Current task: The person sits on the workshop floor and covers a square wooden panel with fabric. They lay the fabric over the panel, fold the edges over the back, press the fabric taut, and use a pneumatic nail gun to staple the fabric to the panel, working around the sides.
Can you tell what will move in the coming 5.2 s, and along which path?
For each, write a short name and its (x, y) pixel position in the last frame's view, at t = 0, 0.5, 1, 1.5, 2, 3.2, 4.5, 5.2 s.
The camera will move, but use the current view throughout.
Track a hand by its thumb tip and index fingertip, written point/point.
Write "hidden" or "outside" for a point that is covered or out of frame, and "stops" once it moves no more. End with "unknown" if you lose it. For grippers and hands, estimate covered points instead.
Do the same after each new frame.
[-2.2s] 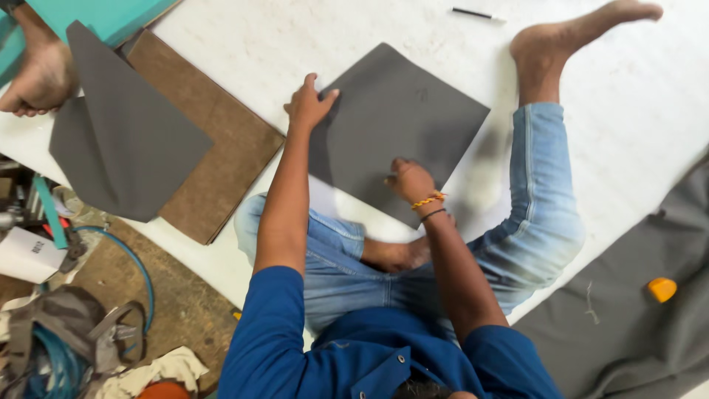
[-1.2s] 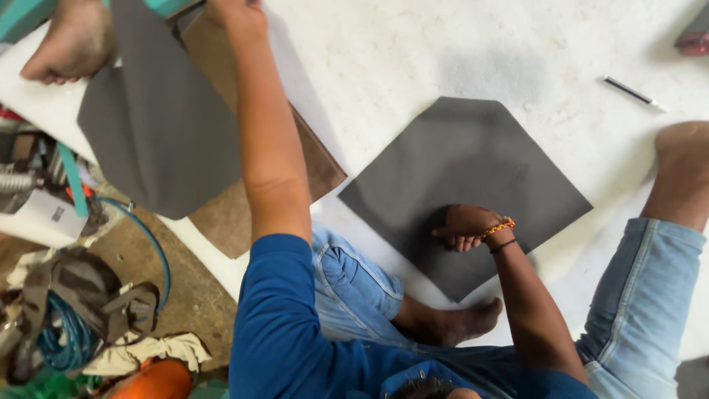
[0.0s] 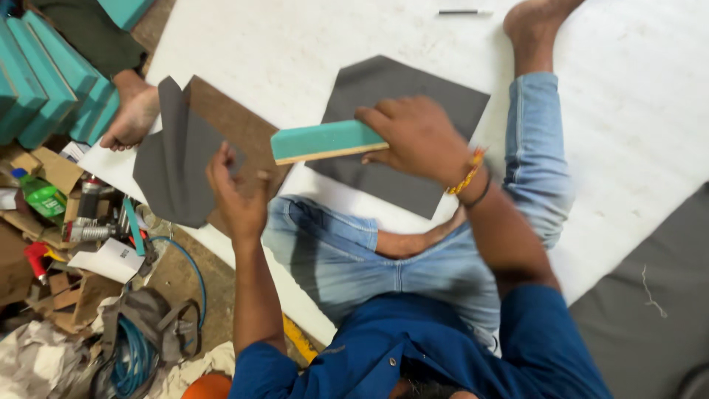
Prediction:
square wooden panel with teal foam: (338, 141) (381, 154) (364, 142) (381, 145) (399, 151) (411, 150) stops
left hand: (273, 169)/(234, 141) (340, 158)/(334, 144) (380, 137)/(376, 103) (318, 124)/(325, 140) (346, 131)/(345, 129) (363, 135)/(359, 125) stops
right hand: (367, 162)/(357, 121) (403, 92)/(413, 64) (391, 144)/(397, 99) (421, 167)/(421, 163) (429, 177)/(444, 178) (447, 185)/(461, 185) stops

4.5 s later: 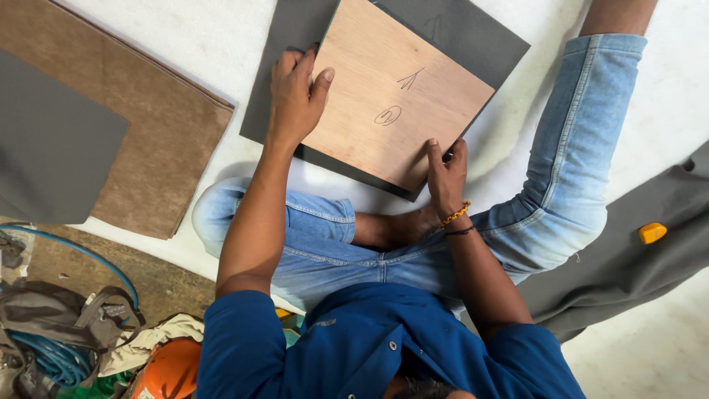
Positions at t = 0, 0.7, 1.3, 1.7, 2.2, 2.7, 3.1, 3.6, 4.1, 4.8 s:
left hand: (331, 72)/(316, 49) (332, 70)/(315, 48) (330, 72)/(314, 48) (329, 70)/(313, 48) (329, 70)/(316, 49) (323, 66)/(306, 46) stops
right hand: (433, 141)/(442, 144) (433, 140)/(443, 142) (433, 139)/(444, 139) (433, 139)/(444, 137) (441, 136)/(453, 127) (436, 133)/(439, 130) (440, 130)/(442, 132) (440, 132)/(444, 127) stops

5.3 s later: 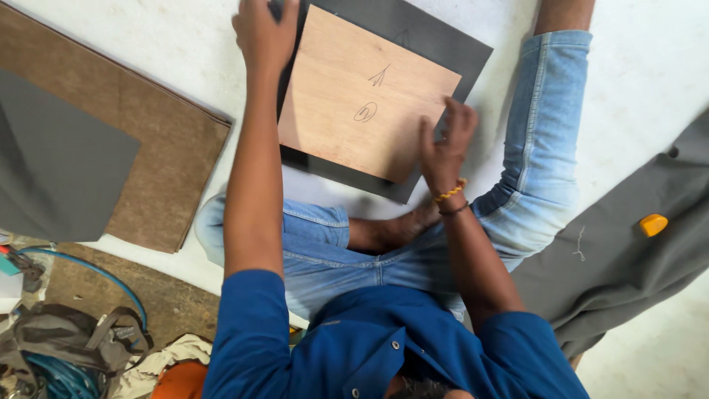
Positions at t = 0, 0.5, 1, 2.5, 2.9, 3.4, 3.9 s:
left hand: outside outside (394, 240)/(398, 229) (366, 241)/(389, 240) (284, 257)/(277, 253) (175, 284)/(162, 289) (168, 300)/(180, 321)
right hand: (425, 121)/(446, 101) (374, 123)/(375, 88) (655, 191)/(667, 181) unknown

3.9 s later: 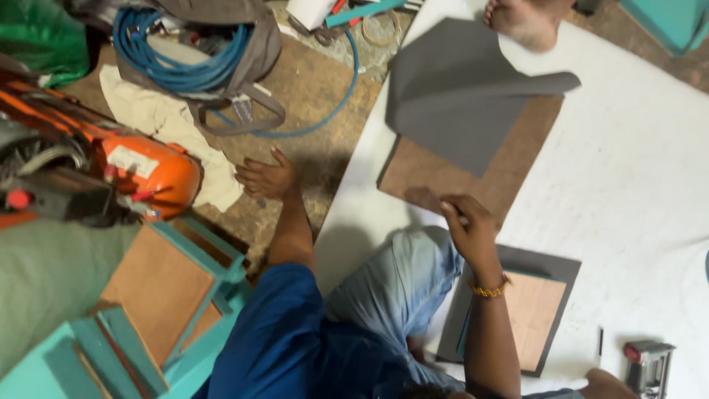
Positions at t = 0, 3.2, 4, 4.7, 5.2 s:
left hand: (269, 144)/(239, 155) (278, 167)/(246, 173) (280, 165)/(248, 174) (272, 152)/(238, 162) (257, 134)/(222, 154)
right hand: (444, 203)/(444, 199) outside outside (358, 204)/(365, 185) (357, 196)/(362, 173)

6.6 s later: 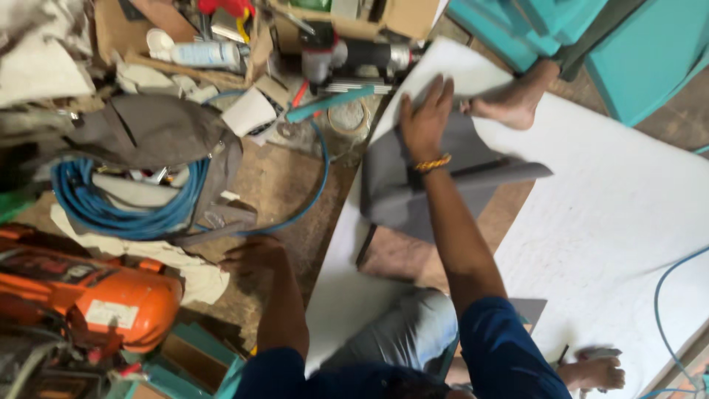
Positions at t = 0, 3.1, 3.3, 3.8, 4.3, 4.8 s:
small white staple box: hidden (383, 19) (379, 104) (505, 263) (504, 268) (518, 279)
left hand: (232, 235)/(208, 255) (375, 1)/outside (382, 123)/(350, 88) (485, 253)/(499, 238) (479, 255)/(517, 243) outside/(492, 378)
right hand: (405, 92)/(440, 70) (413, 86)/(437, 68) (410, 130)/(412, 115) (575, 323)/(576, 319) outside outside

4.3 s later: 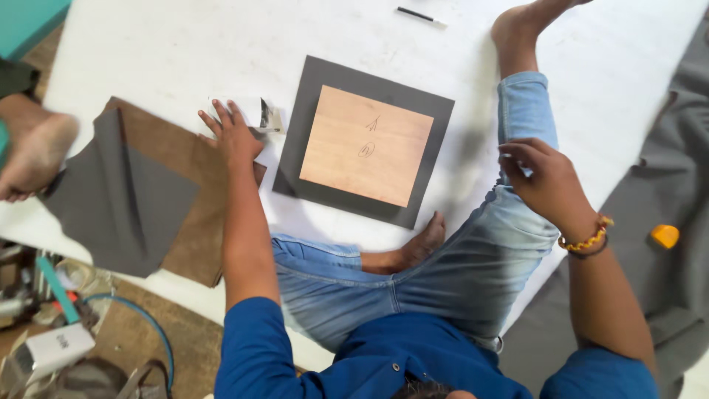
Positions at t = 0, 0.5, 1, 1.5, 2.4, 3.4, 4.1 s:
small white staple box: (257, 115) (237, 114) stops
grey pneumatic nail gun with red cap: outside outside outside outside (602, 142) (554, 159) (526, 118)
left hand: (249, 140)/(228, 99) (383, 171)/(381, 144) (388, 117)/(381, 101) (399, 149)/(392, 135) (511, 182)/(505, 195) (472, 219)/(477, 214) (412, 87)/(460, 93)
right hand: (499, 161)/(497, 151) (366, 192)/(370, 151) outside outside (605, 159)/(577, 141) (560, 168)/(535, 151) (535, 145)/(522, 136)

